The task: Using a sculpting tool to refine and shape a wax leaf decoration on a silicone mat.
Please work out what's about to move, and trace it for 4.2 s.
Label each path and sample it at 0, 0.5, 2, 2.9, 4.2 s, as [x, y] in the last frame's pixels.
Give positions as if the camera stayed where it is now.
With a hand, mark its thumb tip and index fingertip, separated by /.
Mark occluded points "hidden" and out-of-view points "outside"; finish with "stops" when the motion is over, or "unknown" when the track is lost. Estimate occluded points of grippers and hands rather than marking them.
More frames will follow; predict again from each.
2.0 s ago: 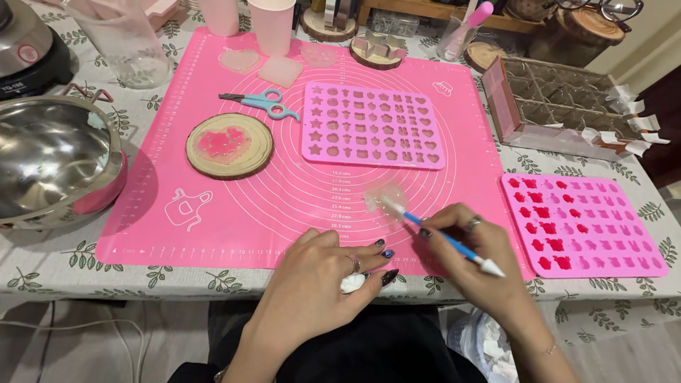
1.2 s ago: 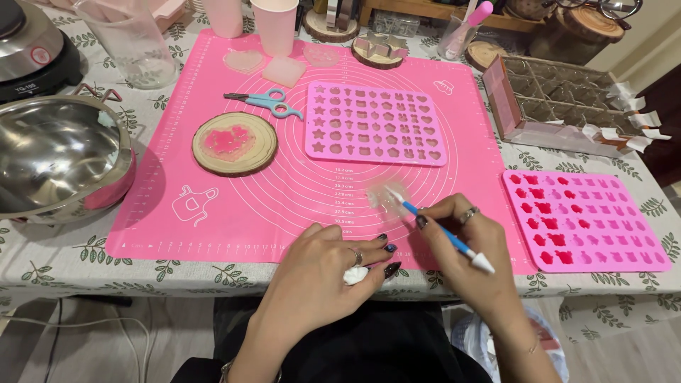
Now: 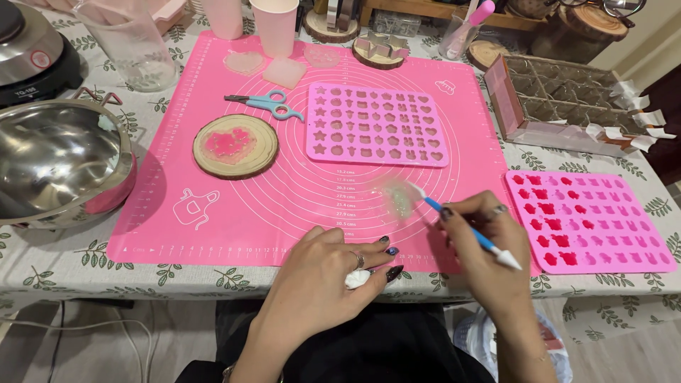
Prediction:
blue sculpting tool with white tips: [465, 227] [441, 230] [450, 224] [457, 231] [437, 239]
right hand: [450, 216]/[450, 217] [431, 220]/[429, 219] [435, 219]/[433, 215] [438, 224]/[437, 224] [424, 226]/[426, 227]

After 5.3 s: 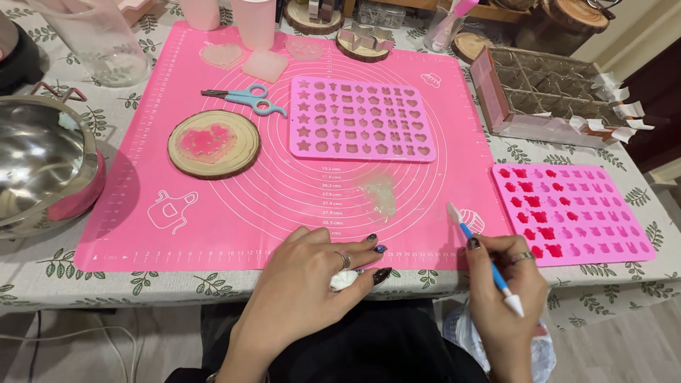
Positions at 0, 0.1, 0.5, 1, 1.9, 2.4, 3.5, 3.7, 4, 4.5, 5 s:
blue sculpting tool with white tips: [484, 259] [471, 262] [423, 240] [413, 243] [473, 203] [446, 206] [451, 201] [449, 215] [435, 223] [447, 219] [494, 222]
right hand: [477, 244]/[479, 245] [464, 247]/[466, 249] [412, 225]/[411, 225] [401, 232]/[400, 230] [462, 195]/[463, 195] [434, 199]/[435, 199] [442, 197]/[439, 200] [438, 213]/[431, 208] [420, 223]/[415, 219] [432, 214]/[428, 211] [483, 208]/[480, 211]

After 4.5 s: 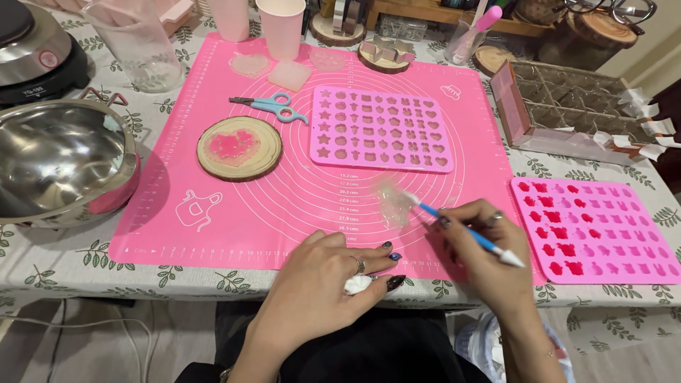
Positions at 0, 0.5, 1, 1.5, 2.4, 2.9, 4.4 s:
blue sculpting tool with white tips: [463, 229] [511, 233] [448, 235] [437, 239] [458, 231] [447, 241] [444, 233]
right hand: [448, 223]/[444, 220] [500, 219]/[497, 222] [436, 226]/[432, 222] [425, 233]/[422, 231] [448, 229]/[444, 223] [433, 234]/[431, 233] [427, 227]/[426, 226]

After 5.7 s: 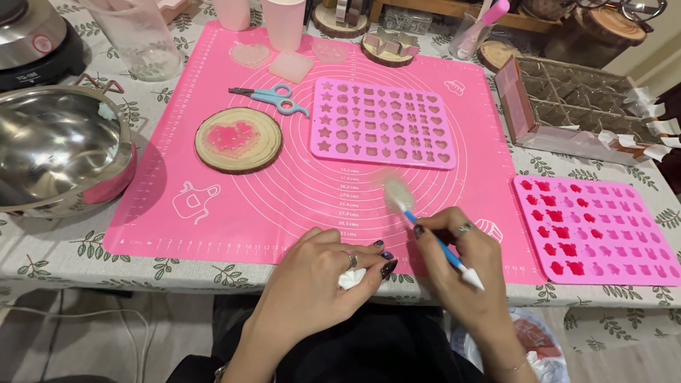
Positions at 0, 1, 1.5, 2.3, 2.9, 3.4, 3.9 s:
blue sculpting tool with white tips: [438, 244] [457, 181] [469, 214] [462, 173] [454, 161] [473, 181] [463, 172]
right hand: [424, 231]/[427, 229] [449, 179]/[442, 181] [450, 214]/[442, 209] [449, 172]/[441, 169] [450, 159]/[442, 163] [464, 185]/[454, 182] [456, 171]/[449, 172]

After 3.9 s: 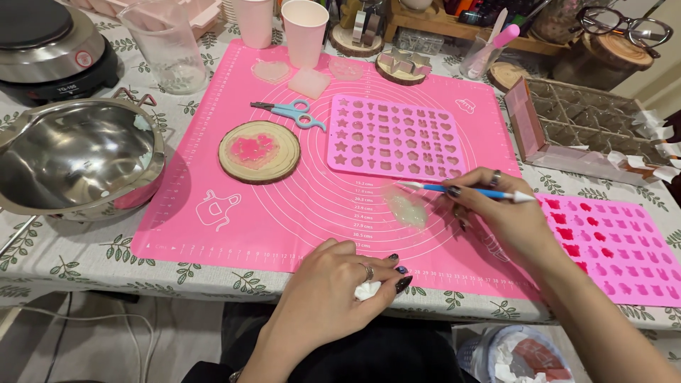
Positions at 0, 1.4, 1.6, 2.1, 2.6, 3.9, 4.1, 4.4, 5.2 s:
blue sculpting tool with white tips: [466, 190] [451, 174] [473, 187] [486, 217] [450, 257] [460, 229] [446, 239] [440, 242] [521, 267]
right hand: [460, 190]/[453, 190] [446, 179]/[436, 178] [471, 191]/[461, 190] [475, 217]/[467, 214] [438, 241]/[438, 243] [448, 220]/[447, 219] [432, 226]/[429, 229] [426, 237]/[423, 235] [509, 250]/[507, 253]

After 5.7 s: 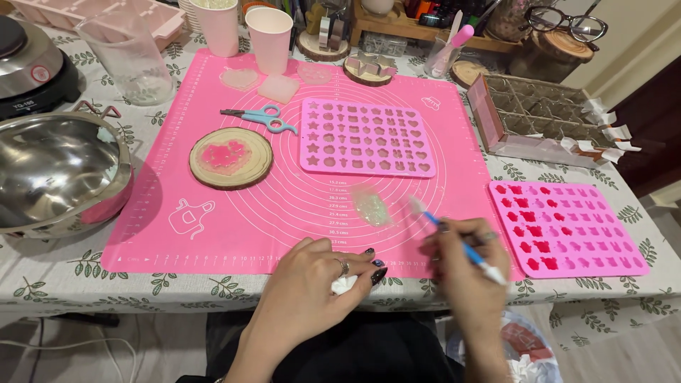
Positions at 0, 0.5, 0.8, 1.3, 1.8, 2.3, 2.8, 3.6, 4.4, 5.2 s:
blue sculpting tool with white tips: [458, 240] [444, 231] [460, 225] [437, 216] [482, 215] [442, 206] [429, 215] [428, 248] [478, 228] [487, 223]
right hand: [445, 225]/[443, 230] [434, 222]/[433, 222] [448, 212]/[445, 217] [426, 206]/[424, 209] [471, 201]/[469, 206] [431, 198]/[431, 199] [414, 207]/[412, 207] [416, 237]/[413, 236] [469, 214]/[465, 216] [476, 210]/[474, 213]

